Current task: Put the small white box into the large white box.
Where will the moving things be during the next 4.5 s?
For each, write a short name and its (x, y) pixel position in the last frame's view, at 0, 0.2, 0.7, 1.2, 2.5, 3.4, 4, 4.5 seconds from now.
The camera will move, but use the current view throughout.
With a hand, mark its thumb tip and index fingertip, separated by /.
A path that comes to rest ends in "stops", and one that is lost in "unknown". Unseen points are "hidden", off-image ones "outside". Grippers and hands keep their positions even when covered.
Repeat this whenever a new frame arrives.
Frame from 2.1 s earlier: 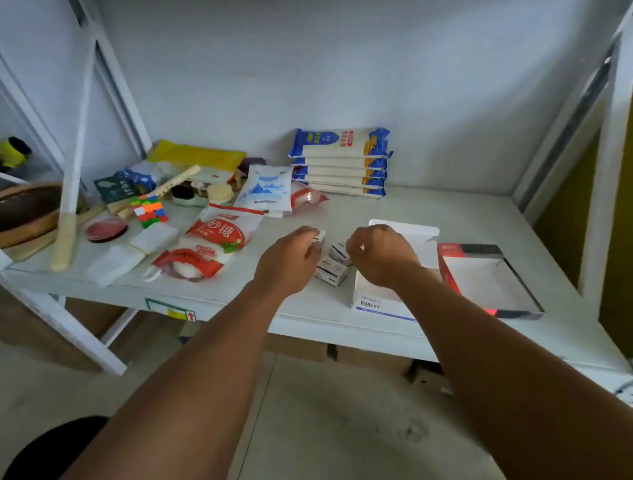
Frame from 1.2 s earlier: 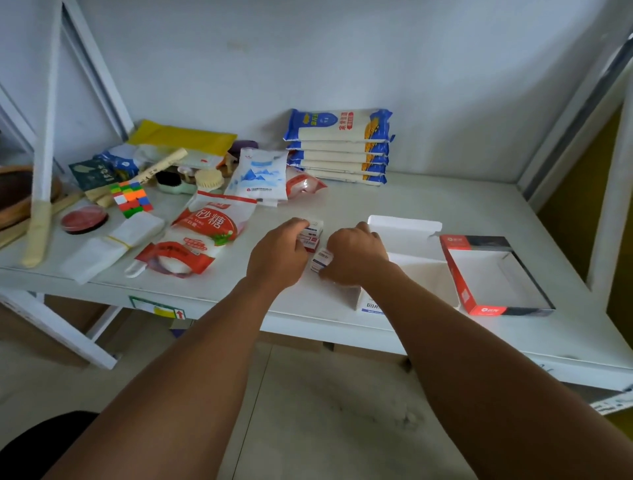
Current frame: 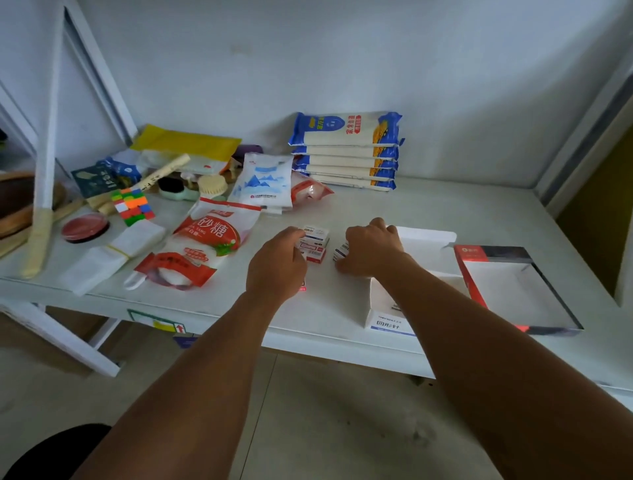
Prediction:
small white box: (341, 254) (343, 240) (408, 272) (402, 303) stops
small white box: (315, 235) (315, 235) (315, 235) (315, 235) (431, 273) (442, 294) (449, 307) (449, 307)
small white box: hidden hidden hidden hidden hidden hidden (287, 258) (363, 244)
left hand: (302, 245)/(303, 229) (303, 243)/(304, 229) (322, 238)/(323, 220) (306, 238)/(304, 224) (331, 241)/(334, 229) (294, 240)/(296, 227) (263, 240)/(267, 227) (304, 252)/(296, 229)
right hand: (335, 260)/(350, 243) (332, 251)/(345, 223) (394, 250)/(412, 264) (340, 238)/(350, 237) (432, 266)/(439, 257) (310, 258)/(315, 235) (286, 264)/(286, 241) (357, 252)/(365, 223)

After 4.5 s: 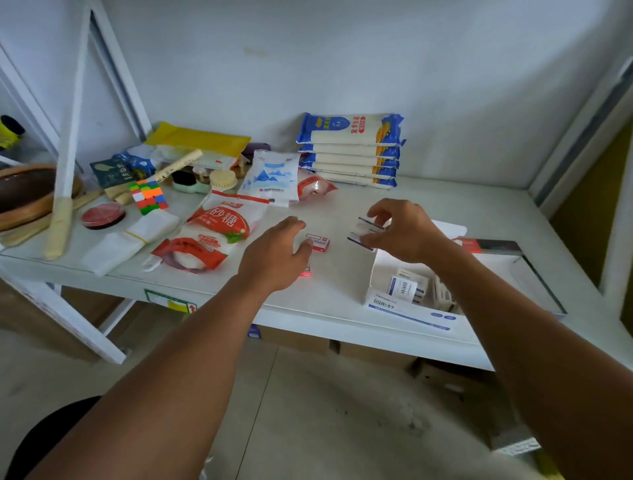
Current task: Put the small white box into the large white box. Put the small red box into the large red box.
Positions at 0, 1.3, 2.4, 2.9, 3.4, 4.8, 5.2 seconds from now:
small white box: (366, 233) (390, 274) stops
small red box: (306, 271) (298, 269) (446, 235) (502, 283) hidden (512, 283) (512, 283)
small red box: (316, 242) (316, 242) (316, 242) (316, 242) hidden (502, 263) (503, 266)
left hand: (311, 238)/(303, 218) (294, 231)/(295, 227) (386, 223)/(389, 223) (444, 230)/(445, 228) (374, 223)/(376, 223) (410, 215)/(410, 215) (410, 217)/(410, 221)
right hand: (360, 239)/(368, 214) (306, 273)/(306, 250) (447, 242)/(453, 224) (503, 278)/(509, 259) (422, 227)/(424, 209) (500, 260)/(505, 248) (507, 257)/(511, 240)

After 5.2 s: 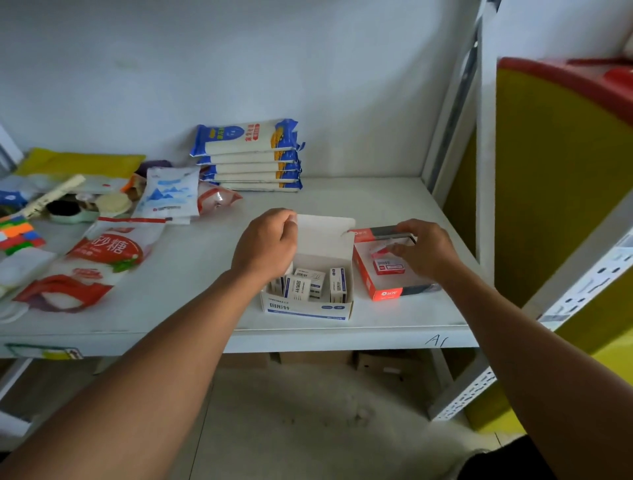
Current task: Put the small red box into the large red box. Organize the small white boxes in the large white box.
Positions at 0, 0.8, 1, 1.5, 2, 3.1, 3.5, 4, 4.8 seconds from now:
small white box: (297, 288) (297, 288) (297, 288) (297, 288) (297, 278) (284, 276) stops
small white box: (279, 283) (279, 283) (279, 283) (279, 283) (279, 283) (280, 263) (280, 264) (287, 251) (283, 263)
left hand: (290, 216)/(295, 220) (271, 232)/(277, 229) (271, 241)/(275, 230) (270, 251)/(273, 237) (274, 258)/(279, 248) (283, 273)/(285, 250) (278, 262)/(281, 239) (269, 254)/(276, 235) (275, 261)/(276, 238)
right hand: (390, 240)/(394, 224) (339, 247)/(343, 237) (311, 260)/(312, 247) (311, 267)/(303, 257) (299, 277)/(305, 271) (301, 277)/(298, 268) (292, 254)/(293, 244) (281, 265)/(284, 245) (284, 268)/(293, 250)

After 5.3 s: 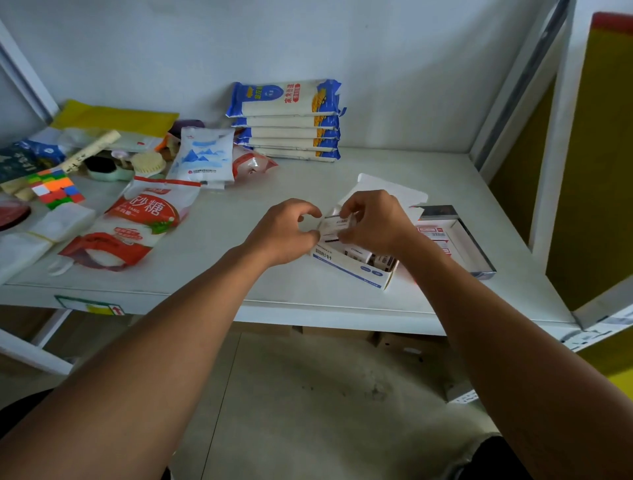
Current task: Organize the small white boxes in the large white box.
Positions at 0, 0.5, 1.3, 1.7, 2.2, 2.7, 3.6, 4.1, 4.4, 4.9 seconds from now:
small white box: (334, 228) (337, 232) (347, 220) (334, 240) (330, 239) (333, 233) (338, 237) stops
left hand: (320, 230)/(320, 210) (325, 231)/(320, 220) (322, 220)/(323, 202) (315, 216)/(319, 212) (312, 215)/(315, 211) (322, 231)/(322, 210) (321, 244)/(319, 209) (319, 247)/(317, 209) (319, 240)/(318, 208) (310, 216)/(317, 222)
right hand: (336, 240)/(341, 218) (341, 244)/(344, 224) (328, 228)/(341, 212) (341, 246)/(333, 233) (331, 256)/(332, 237) (337, 245)/(342, 226) (342, 247)/(354, 223) (341, 256)/(356, 232) (349, 225)/(354, 212) (337, 259)/(347, 246)

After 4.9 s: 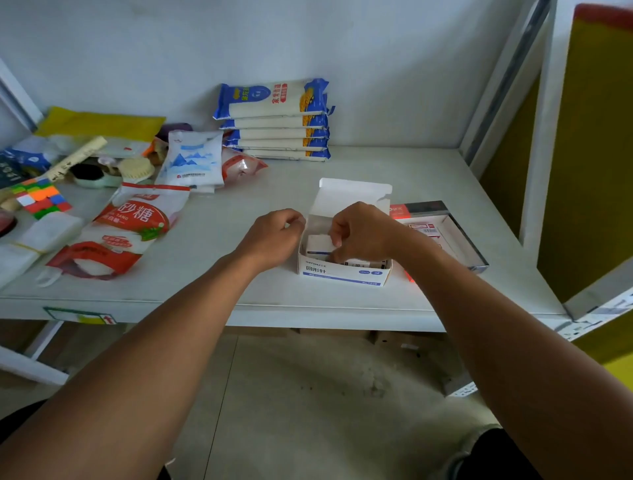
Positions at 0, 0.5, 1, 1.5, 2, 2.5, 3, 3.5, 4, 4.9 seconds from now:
small white box: (343, 234) (334, 237) (320, 249) (328, 254) (325, 253) (320, 259) stops
right hand: (328, 260)/(337, 247) (342, 212)/(343, 232) (318, 246)/(322, 234) (332, 222)/(323, 224) (324, 230)/(311, 241) (325, 251)/(322, 249) (334, 245)/(341, 232) (322, 260)/(330, 259) (317, 259)/(331, 243) (365, 262)/(354, 249)

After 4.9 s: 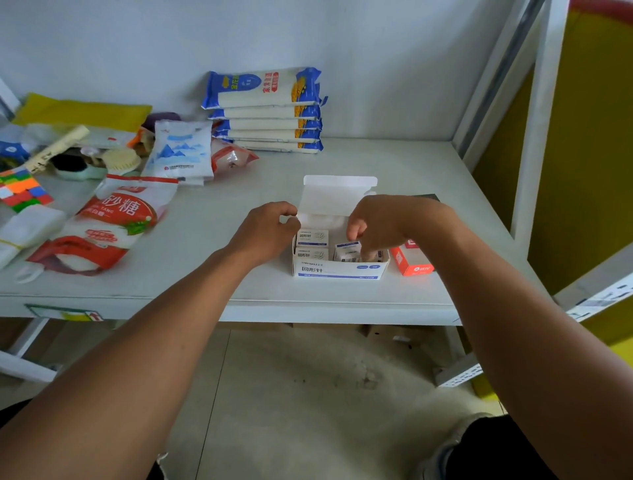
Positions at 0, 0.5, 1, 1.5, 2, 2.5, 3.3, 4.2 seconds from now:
small white box: (347, 251) (351, 214) (350, 231) (346, 235) (344, 242) (347, 252) (345, 242) (345, 242)
small white box: (372, 254) (372, 254) (372, 254) (372, 254) (372, 254) (372, 254) (375, 257) (361, 228)
right hand: (358, 256)/(347, 243) (349, 219)/(341, 202) (350, 227)/(338, 215) (343, 231)/(343, 217) (337, 235)/(346, 233) (342, 240)/(352, 227) (351, 254)/(376, 228) (356, 224)/(367, 217)

